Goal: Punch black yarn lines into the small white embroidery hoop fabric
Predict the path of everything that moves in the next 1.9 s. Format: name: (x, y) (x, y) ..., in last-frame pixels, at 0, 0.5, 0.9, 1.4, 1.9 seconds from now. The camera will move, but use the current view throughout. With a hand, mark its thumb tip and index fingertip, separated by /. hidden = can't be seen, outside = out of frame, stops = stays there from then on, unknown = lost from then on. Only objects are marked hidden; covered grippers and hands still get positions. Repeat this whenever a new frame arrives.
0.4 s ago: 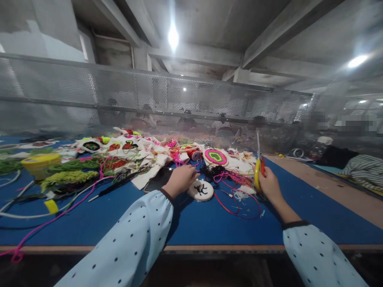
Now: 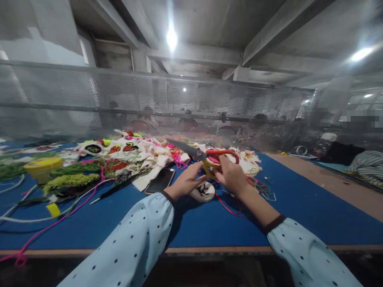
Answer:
red and yellow handled scissors: (205, 157) (206, 156) (204, 155) (206, 160) (170, 145)
left hand: (209, 179)/(210, 163) (211, 179)/(212, 165) (208, 173)/(210, 166) (204, 173)/(208, 165) (174, 154)/(166, 148)
right hand: (216, 169)/(216, 159) (208, 172)/(208, 162) (209, 171)/(204, 164) (208, 177)/(206, 179) (213, 172)/(212, 177)

